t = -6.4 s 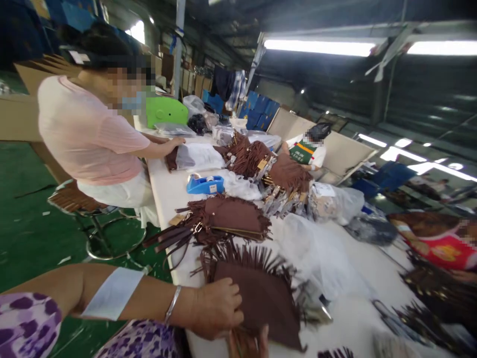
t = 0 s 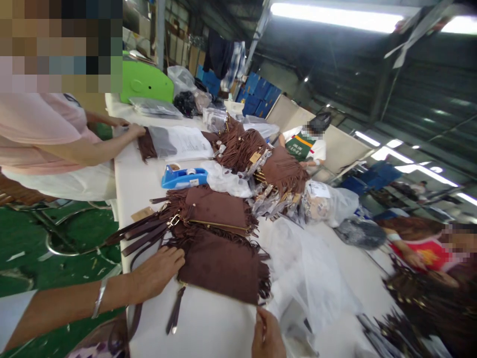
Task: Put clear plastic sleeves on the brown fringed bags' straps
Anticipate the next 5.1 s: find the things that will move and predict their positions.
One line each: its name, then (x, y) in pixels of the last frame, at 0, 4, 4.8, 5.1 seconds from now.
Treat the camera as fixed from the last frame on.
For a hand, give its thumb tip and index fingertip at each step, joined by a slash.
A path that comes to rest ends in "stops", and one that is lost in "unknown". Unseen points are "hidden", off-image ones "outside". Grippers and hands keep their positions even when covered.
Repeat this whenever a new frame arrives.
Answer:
brown fringed bag: (221, 266) (210, 285) (206, 284) (192, 298)
clear plastic sleeve: hidden outside (120, 316) (112, 337)
right hand: (259, 319)/(255, 312) outside (157, 307)/(164, 320) (135, 334)/(144, 332)

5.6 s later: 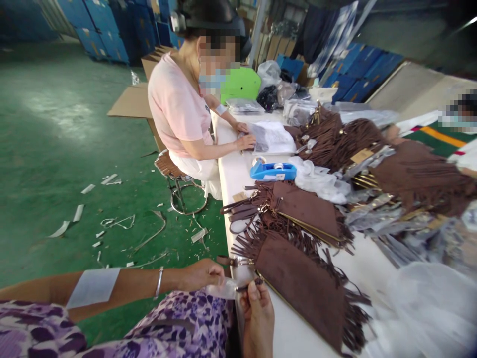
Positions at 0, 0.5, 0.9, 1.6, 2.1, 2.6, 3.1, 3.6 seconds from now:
brown fringed bag: (300, 287) (301, 290) (302, 288) (288, 290) (287, 288) stops
clear plastic sleeve: (222, 288) (220, 290) (223, 289) (224, 304) (217, 309) (224, 314) (224, 303) (233, 304)
left hand: (226, 281)/(221, 290) (223, 281)/(218, 291) (229, 283)/(221, 291) (241, 295)/(238, 303) (230, 302)/(237, 289) (233, 298)/(233, 294) (234, 282)/(237, 291) (242, 288)/(243, 295)
right hand: (254, 284)/(255, 286) (252, 284)/(255, 282) (252, 285)/(253, 284) (248, 291)/(241, 299) (239, 301)/(234, 309) (246, 294)/(239, 301) (246, 294)/(240, 297) (247, 298)/(242, 296)

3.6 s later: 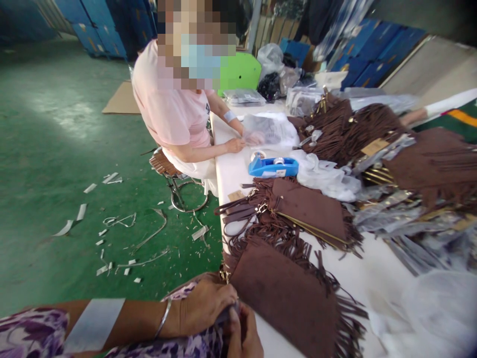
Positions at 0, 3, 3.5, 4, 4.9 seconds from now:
brown fringed bag: (283, 295) (287, 279) (292, 283) (297, 296) (291, 293)
clear plastic sleeve: (224, 316) (235, 287) (238, 288) (231, 290) (221, 302)
left hand: (233, 299)/(235, 306) (245, 283)/(231, 286) (249, 290)/(236, 287) (242, 285)/(239, 287) (228, 297)/(231, 299)

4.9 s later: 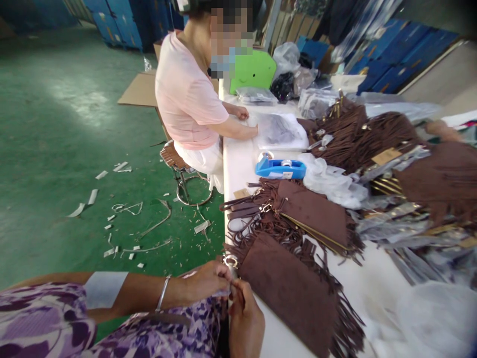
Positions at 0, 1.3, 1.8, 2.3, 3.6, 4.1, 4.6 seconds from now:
brown fringed bag: (289, 290) (288, 294) (288, 294) (283, 297) hidden (279, 296) (280, 294)
clear plastic sleeve: (221, 291) (227, 294) (227, 297) (217, 304) hidden (218, 316) (229, 298)
piece of clear tape: (232, 281) (234, 290) (234, 289) (231, 293) hidden hidden hidden
right hand: (238, 289)/(231, 286) (236, 295)/(228, 299) (235, 295)/(225, 301) (232, 298)/(223, 306) unknown

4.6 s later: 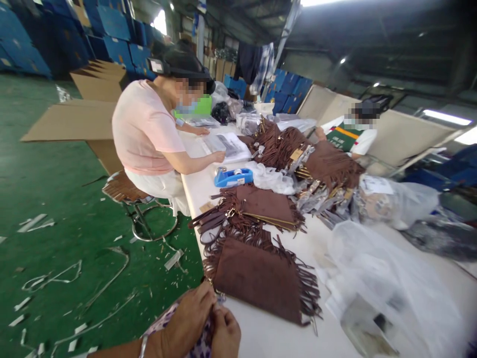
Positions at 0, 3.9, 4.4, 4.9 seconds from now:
brown fringed bag: (258, 277) hidden (280, 262) (276, 266)
clear plastic sleeve: (216, 303) (246, 285) stops
right hand: (221, 300)/(211, 317) (324, 324)/(315, 309) (371, 285)/(364, 276) (350, 295)/(345, 298)

